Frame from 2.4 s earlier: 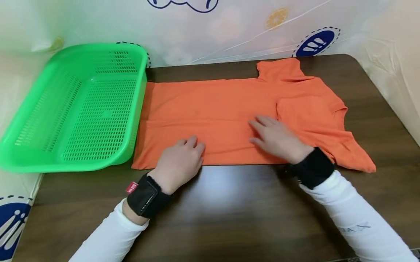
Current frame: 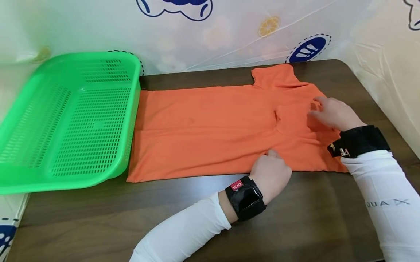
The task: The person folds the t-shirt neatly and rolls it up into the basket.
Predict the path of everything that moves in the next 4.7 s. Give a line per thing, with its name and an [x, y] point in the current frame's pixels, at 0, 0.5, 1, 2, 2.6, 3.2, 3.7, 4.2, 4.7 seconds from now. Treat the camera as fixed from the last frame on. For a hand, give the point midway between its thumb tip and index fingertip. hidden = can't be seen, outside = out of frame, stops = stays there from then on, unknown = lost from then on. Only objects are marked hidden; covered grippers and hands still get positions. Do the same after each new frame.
orange t-shirt: [241, 129] [241, 129] [241, 128] [241, 129] [245, 131] [253, 146] [249, 148] stops
left hand: [273, 174] [274, 173] [274, 173] [267, 171] [171, 156] [171, 176] [222, 138] [230, 124] [230, 129]
right hand: [305, 105] [306, 103] [290, 96] [290, 140] [295, 147] [306, 166] [307, 168] [307, 164] [282, 103]

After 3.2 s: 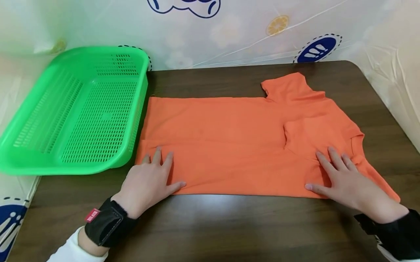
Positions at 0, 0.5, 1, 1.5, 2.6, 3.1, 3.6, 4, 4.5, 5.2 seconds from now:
orange t-shirt: [255, 144] [251, 146] [251, 146] [251, 146] [251, 146] [250, 148] [251, 149] [249, 148] stops
left hand: [171, 169] [222, 134] [233, 122] [232, 126] [231, 127] [231, 127] [230, 127] [230, 127] [229, 128] [164, 105]
right hand: [308, 167] [308, 169] [309, 165] [286, 102] [268, 78] [271, 81] [278, 85] [272, 85] [276, 76] [282, 83]

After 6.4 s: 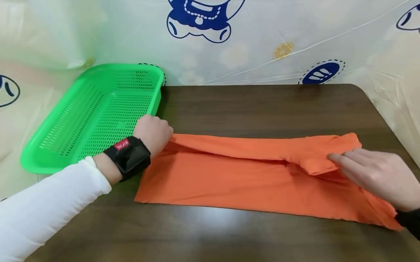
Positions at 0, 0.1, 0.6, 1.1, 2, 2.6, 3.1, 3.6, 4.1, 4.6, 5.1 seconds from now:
orange t-shirt: [262, 173] [263, 174] [265, 177] [263, 176] [263, 177] [261, 174] [258, 174] [258, 172] [245, 169] [237, 172] [241, 178]
left hand: [151, 138] [151, 140] [155, 152] [179, 166] [209, 160] [216, 167] [210, 164] [198, 167] [190, 194] [193, 218] [210, 192]
right hand: [332, 164] [332, 170] [327, 201] [330, 207] [344, 178] [353, 138] [330, 173] [316, 181] [302, 146] [285, 129] [286, 127]

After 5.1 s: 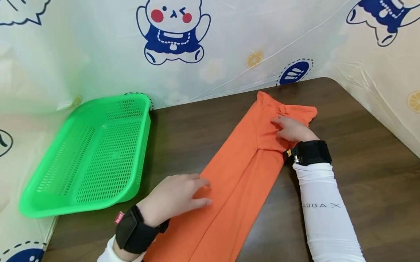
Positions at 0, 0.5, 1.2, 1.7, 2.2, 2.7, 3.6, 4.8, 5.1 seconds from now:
orange t-shirt: [233, 182] [234, 180] [233, 176] [222, 176] [217, 172] [213, 164] [206, 159] stops
left hand: [204, 200] [224, 201] [234, 214] [235, 215] [234, 195] [226, 175] [214, 179] [196, 228] [200, 229]
right hand: [269, 127] [259, 133] [223, 131] [198, 133] [195, 128] [200, 124] [222, 203] [222, 222] [223, 220]

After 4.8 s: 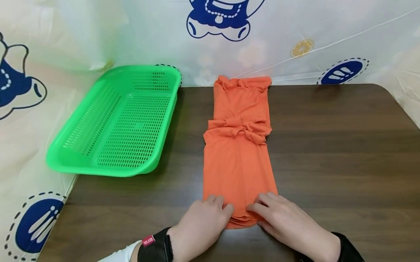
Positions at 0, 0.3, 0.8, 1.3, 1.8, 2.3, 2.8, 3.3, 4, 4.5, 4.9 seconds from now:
left hand: [219, 219] [222, 221] [217, 213] [213, 211] [212, 208] [207, 207] [215, 213] [215, 210] [212, 203] [206, 202] [206, 198]
right hand: [247, 218] [248, 216] [243, 214] [249, 209] [244, 210] [249, 209] [246, 216] [250, 208] [246, 204] [245, 205] [249, 203]

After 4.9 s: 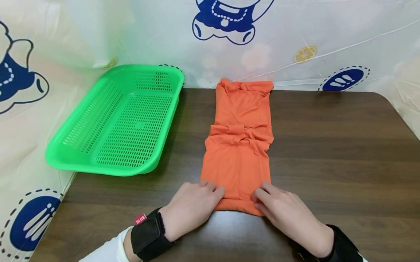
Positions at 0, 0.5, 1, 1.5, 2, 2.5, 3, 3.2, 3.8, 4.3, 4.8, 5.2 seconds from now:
left hand: [207, 200] [213, 208] [215, 207] [210, 202] [212, 201] [212, 199] [217, 198] [218, 202] [216, 197] [215, 198] [212, 200] [214, 204]
right hand: [251, 206] [245, 211] [247, 206] [246, 203] [244, 203] [246, 206] [252, 199] [251, 197] [251, 201] [249, 199] [242, 202] [245, 200]

